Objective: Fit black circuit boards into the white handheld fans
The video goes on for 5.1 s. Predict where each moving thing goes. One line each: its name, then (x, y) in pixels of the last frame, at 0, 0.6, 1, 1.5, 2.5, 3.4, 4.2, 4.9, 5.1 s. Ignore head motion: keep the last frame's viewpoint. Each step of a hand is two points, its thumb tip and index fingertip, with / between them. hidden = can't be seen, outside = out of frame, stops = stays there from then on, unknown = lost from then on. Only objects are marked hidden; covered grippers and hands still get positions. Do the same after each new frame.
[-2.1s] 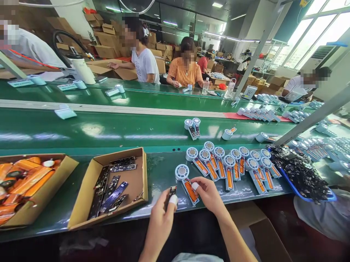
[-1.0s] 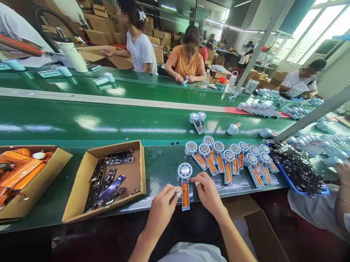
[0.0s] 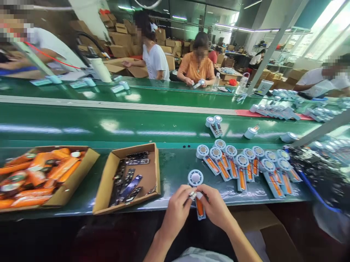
black circuit board: (191, 194) (185, 196) (190, 195) (191, 197) (191, 199) (190, 198) (184, 198) stops
left hand: (195, 195)/(201, 193) (194, 192)/(194, 200) (192, 196)/(193, 204) (189, 202)/(193, 205) (189, 204)/(193, 209) (189, 202)/(192, 208) (185, 201)/(187, 191) (194, 202)/(197, 204) (193, 203)/(196, 204)
right hand: (199, 193)/(193, 196) (201, 196)/(193, 197) (201, 194)/(194, 196) (198, 194)/(194, 202) (199, 195)/(195, 201) (200, 194)/(192, 194) (210, 201)/(199, 193) (198, 199)/(193, 196) (200, 202)/(190, 200)

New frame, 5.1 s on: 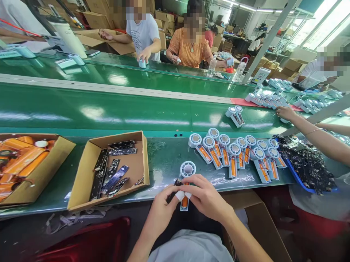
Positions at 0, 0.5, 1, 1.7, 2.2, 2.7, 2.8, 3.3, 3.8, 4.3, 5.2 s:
white handheld fan with orange battery: (186, 181) (187, 184) (187, 184) (186, 186) (184, 187) (184, 187) (184, 186) (185, 184) (185, 186) (185, 188) (181, 192)
black circuit board: (174, 189) (174, 191) (178, 192) (170, 193) (171, 196) (169, 196) (170, 195) (170, 197) (173, 198) (189, 214) (200, 199)
left hand: (182, 192)/(186, 193) (175, 194)/(175, 182) (175, 198)/(180, 186) (170, 194)/(174, 181) (165, 202)/(182, 190) (171, 197)/(176, 189) (170, 198)/(177, 189) (171, 198)/(177, 189) (166, 200)/(180, 192) (171, 198)/(180, 185) (184, 190)/(183, 185)
right hand: (190, 191)/(179, 189) (188, 185)/(182, 188) (187, 185)/(184, 191) (194, 190)/(179, 192) (185, 185)/(184, 181) (186, 191)/(178, 191) (185, 191)/(178, 192) (181, 189)/(175, 192) (182, 190)/(173, 194) (181, 192)/(179, 190) (192, 192)/(192, 179)

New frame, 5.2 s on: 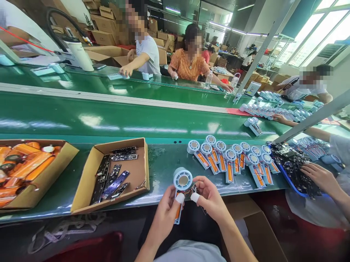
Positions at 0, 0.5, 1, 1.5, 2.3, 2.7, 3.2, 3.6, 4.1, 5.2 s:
white handheld fan with orange battery: (180, 193) (178, 194) (182, 193) (182, 190) (178, 175) (174, 166) stops
black circuit board: (198, 198) (185, 210) (189, 203) (187, 201) (180, 181) (178, 173) stops
white handheld fan with orange battery: (199, 154) (199, 154) (199, 154) (199, 154) (199, 154) (199, 154) (198, 158) (197, 183) stops
black circuit board: hidden hidden hidden hidden hidden hidden (191, 177) (171, 184) (182, 195) (181, 192)
left hand: (183, 192)/(182, 189) (180, 191)/(181, 190) (183, 198)/(181, 186) (180, 191)/(180, 185) (178, 190)/(179, 187) (132, 179)/(135, 176) (190, 186)/(186, 183) (179, 186)/(172, 188) (188, 196)/(188, 193) (186, 193)/(187, 196)
right hand: (190, 195)/(191, 183) (185, 215)/(185, 218) (184, 191)/(190, 212) (185, 209)/(185, 193) (184, 190)/(181, 171) (181, 179)/(180, 164) (201, 166)/(196, 164) (202, 192)/(200, 188) (200, 189)/(194, 190) (196, 190)/(189, 192)

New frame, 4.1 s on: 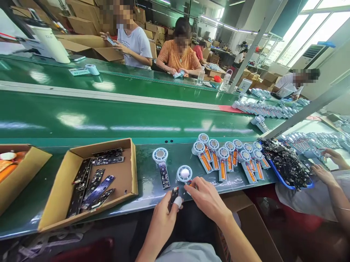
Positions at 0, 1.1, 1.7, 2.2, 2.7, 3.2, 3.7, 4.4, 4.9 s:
white handheld fan with orange battery: (186, 183) (187, 185) (187, 183) (188, 187) (188, 188) (186, 188) (185, 188) (184, 189) (182, 188)
left hand: (180, 198)/(180, 194) (178, 195)/(179, 198) (176, 197)/(180, 198) (174, 199)/(179, 202) (173, 199)/(178, 200) (165, 204)/(180, 190) (166, 206)/(183, 195) (176, 195)/(178, 197) (170, 199)/(171, 188)
right hand: (192, 189)/(186, 190) (188, 191)/(181, 194) (186, 191)/(183, 198) (185, 191)/(178, 190) (195, 188)/(191, 185) (193, 197)/(187, 197) (187, 187)/(179, 181) (181, 194)/(176, 195) (183, 188)/(177, 190)

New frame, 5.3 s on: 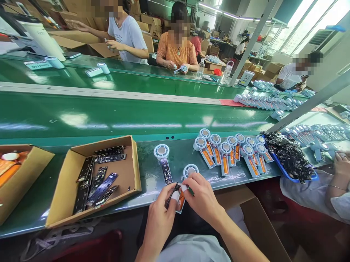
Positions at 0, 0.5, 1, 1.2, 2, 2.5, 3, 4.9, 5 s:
white handheld fan with orange battery: (186, 184) (185, 183) (187, 185) (186, 186) (187, 186) (188, 187) (186, 181) hidden (182, 190)
black circuit board: (174, 191) (178, 190) (171, 195) (167, 194) (174, 193) (179, 191) (178, 191) (191, 198) (193, 209)
right hand: (186, 185)/(181, 187) (185, 185)/(182, 190) (185, 184)/(179, 186) (192, 185)/(185, 184) (188, 192)/(183, 195) (186, 187)/(180, 189) (185, 189)/(180, 193) (196, 198)/(194, 200) (191, 215)/(190, 211)

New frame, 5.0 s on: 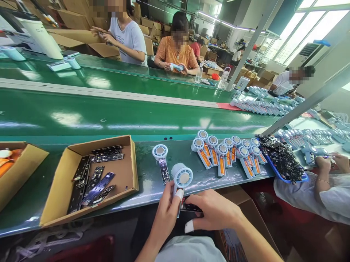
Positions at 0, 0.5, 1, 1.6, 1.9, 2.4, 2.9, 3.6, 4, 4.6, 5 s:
white handheld fan with orange battery: (162, 162) (162, 162) (162, 162) (162, 162) (162, 162) (161, 155) (167, 115) (181, 116) stops
black circuit board: (165, 171) (165, 171) (165, 171) (165, 171) (165, 171) (164, 159) (170, 118) (184, 120) stops
white handheld fan with orange battery: (180, 189) (180, 192) (179, 193) (181, 183) (186, 168) (175, 152) (176, 114) (188, 115) stops
black circuit board: (191, 207) (189, 199) (191, 201) (183, 194) (187, 176) (176, 155) (178, 117) (190, 119) stops
white handheld fan with orange battery: (202, 152) (202, 152) (202, 152) (202, 152) (202, 152) (202, 152) (202, 152) (202, 152) (197, 155) (194, 174) (195, 174)
white handheld fan with orange battery: (206, 144) (206, 144) (206, 144) (206, 144) (206, 144) (206, 144) (206, 144) (206, 144) (206, 144) (197, 158) (198, 159)
black circuit board: hidden hidden hidden hidden hidden hidden hidden (107, 193) (145, 184) (182, 174) (186, 176)
left hand: (178, 191)/(179, 182) (179, 197)/(180, 185) (177, 191)/(180, 188) (179, 187)/(177, 177) (173, 180)/(177, 176) (152, 178)/(162, 172) (160, 190)/(170, 187) (105, 189)/(111, 185) unknown
right hand: (188, 213)/(187, 210) (187, 193)/(192, 210) (188, 203)/(186, 188) (189, 205)/(184, 179) (188, 184)/(185, 164) (167, 166)/(171, 161) (167, 118)/(170, 114) (210, 143)/(206, 143) (203, 164)/(197, 157) (203, 168)/(196, 158) (207, 167)/(198, 158)

